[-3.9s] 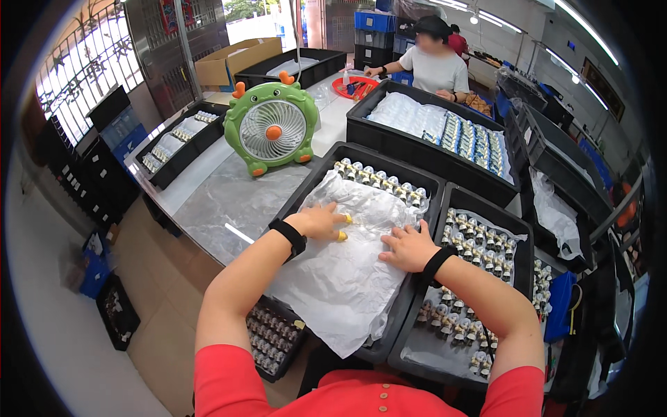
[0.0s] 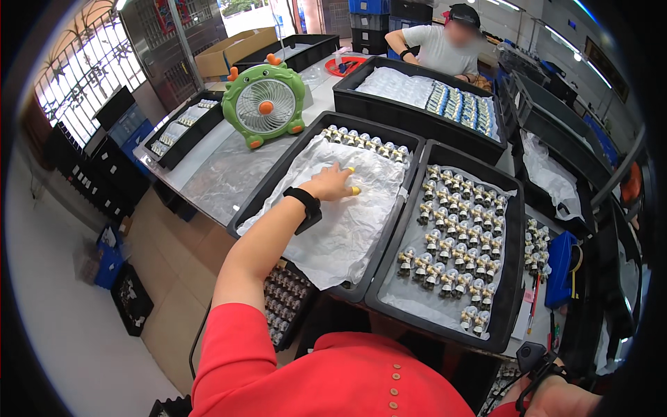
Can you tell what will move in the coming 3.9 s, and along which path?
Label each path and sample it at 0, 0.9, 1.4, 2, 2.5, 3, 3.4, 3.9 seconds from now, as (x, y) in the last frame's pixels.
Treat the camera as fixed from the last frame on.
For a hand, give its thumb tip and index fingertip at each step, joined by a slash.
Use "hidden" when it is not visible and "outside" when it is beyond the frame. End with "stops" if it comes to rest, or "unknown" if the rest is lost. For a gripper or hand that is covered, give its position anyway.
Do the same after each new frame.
white tissue paper sheet: (328, 214) (344, 210) (342, 192) stops
small white and gold figurine: (421, 267) (421, 267) (421, 267) (421, 267) (436, 245) (452, 220) (447, 223) (451, 226)
left hand: (356, 194)/(350, 172) (374, 203)/(378, 183) (452, 230)/(459, 216) (411, 150)/(422, 145) (447, 195)/(454, 187) (448, 217)/(454, 213) (446, 224)/(452, 219) (347, 219)/(361, 194)

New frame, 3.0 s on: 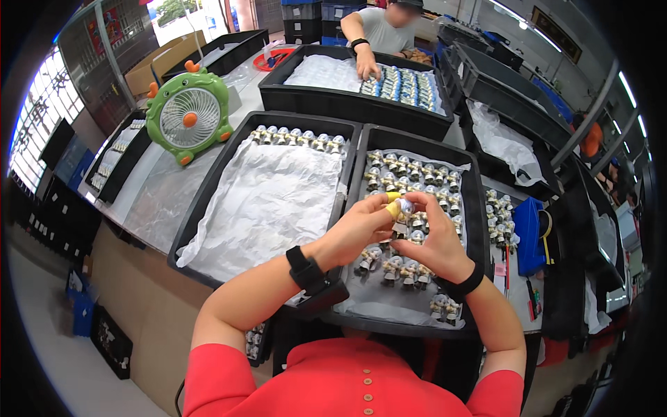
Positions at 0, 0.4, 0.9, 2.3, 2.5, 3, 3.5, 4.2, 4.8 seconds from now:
white tissue paper sheet: (266, 208) (266, 208) (266, 208) (268, 217) (267, 181) (290, 122) (290, 118) (293, 118) (268, 211)
left hand: (398, 210)/(404, 203) (396, 217)/(403, 210) (284, 231)/(296, 200) (190, 135)/(196, 124) (200, 104)/(202, 93) (216, 42)/(214, 41) (218, 29)/(220, 30) (218, 32)/(204, 40) (166, 183)/(171, 182)
right hand: (398, 243)/(409, 198) (397, 242)/(408, 199) (396, 244)/(408, 201) (401, 236)/(412, 196) (404, 232)/(415, 193) (409, 230)/(419, 190) (408, 232)/(418, 193) (406, 233)/(416, 193) (396, 236)/(407, 194)

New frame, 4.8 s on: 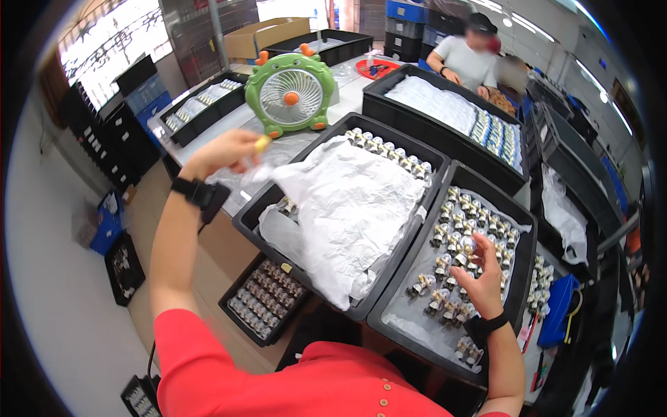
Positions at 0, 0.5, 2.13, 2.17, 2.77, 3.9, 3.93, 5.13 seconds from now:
white tissue paper sheet: (349, 208) (368, 204) stops
left hand: (263, 148)/(266, 149) (424, 250)/(442, 230) (459, 264)/(464, 239) (459, 264)/(464, 238) (456, 269)/(462, 242) (459, 254)/(463, 243) stops
right hand: (455, 270)/(476, 235) (457, 269)/(486, 234) (477, 260)/(479, 236) (476, 261)/(478, 236) (467, 263)/(473, 236) stops

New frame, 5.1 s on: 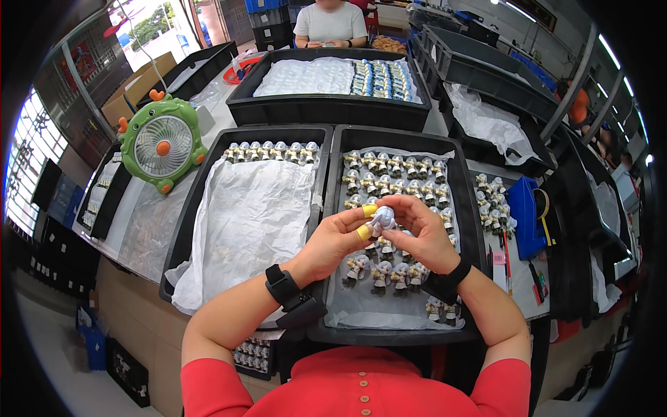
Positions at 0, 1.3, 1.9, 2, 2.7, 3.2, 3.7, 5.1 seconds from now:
small white and gold figurine: (381, 221) (380, 222) (380, 227) (379, 227) (381, 227) (381, 227) (384, 233) (382, 238)
left hand: (372, 227)/(378, 209) (370, 219)/(377, 207) (359, 207)/(377, 224) (358, 207)/(376, 225) (369, 216)/(384, 226) (369, 215)/(383, 225) (376, 221)/(387, 230) (386, 248)/(383, 220)
right hand: (387, 232)/(384, 201) (382, 240)/(386, 205) (378, 250)/(381, 207) (378, 249)/(381, 207) (378, 245)/(383, 208) (389, 224)/(385, 209) (396, 217)/(389, 215) unknown

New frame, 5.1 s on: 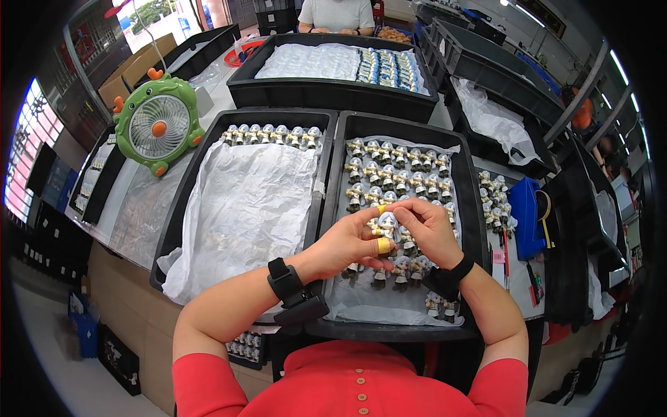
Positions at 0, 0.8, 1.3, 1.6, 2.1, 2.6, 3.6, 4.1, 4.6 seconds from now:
small white and gold figurine: (386, 229) (301, 123) (310, 160) (251, 142) (222, 150) (218, 152) (213, 166) (215, 185) hidden
left hand: (391, 241)/(387, 211) (304, 128)/(307, 115) (315, 165)/(312, 159) (259, 141)/(259, 133) (225, 150)/(219, 142) (216, 156)/(213, 147) (214, 172)/(211, 150) (214, 189)/(211, 182) (221, 183)/(219, 164)

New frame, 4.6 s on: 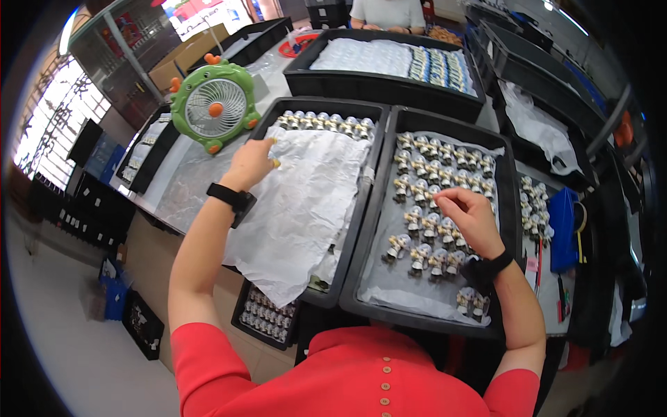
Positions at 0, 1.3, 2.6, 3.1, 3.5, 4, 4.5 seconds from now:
small white and gold figurine: (395, 247) (434, 202) (423, 211) (430, 214) (421, 211) stops
left hand: (277, 162)/(276, 145) (430, 213)/(435, 196) (419, 212)/(426, 196) (430, 212)/(437, 200) (424, 210)/(429, 196) (414, 208)/(423, 194) (414, 210)/(423, 193)
right hand: (442, 202)/(437, 200) (440, 211)/(439, 189) (437, 213)/(436, 191) outside unknown

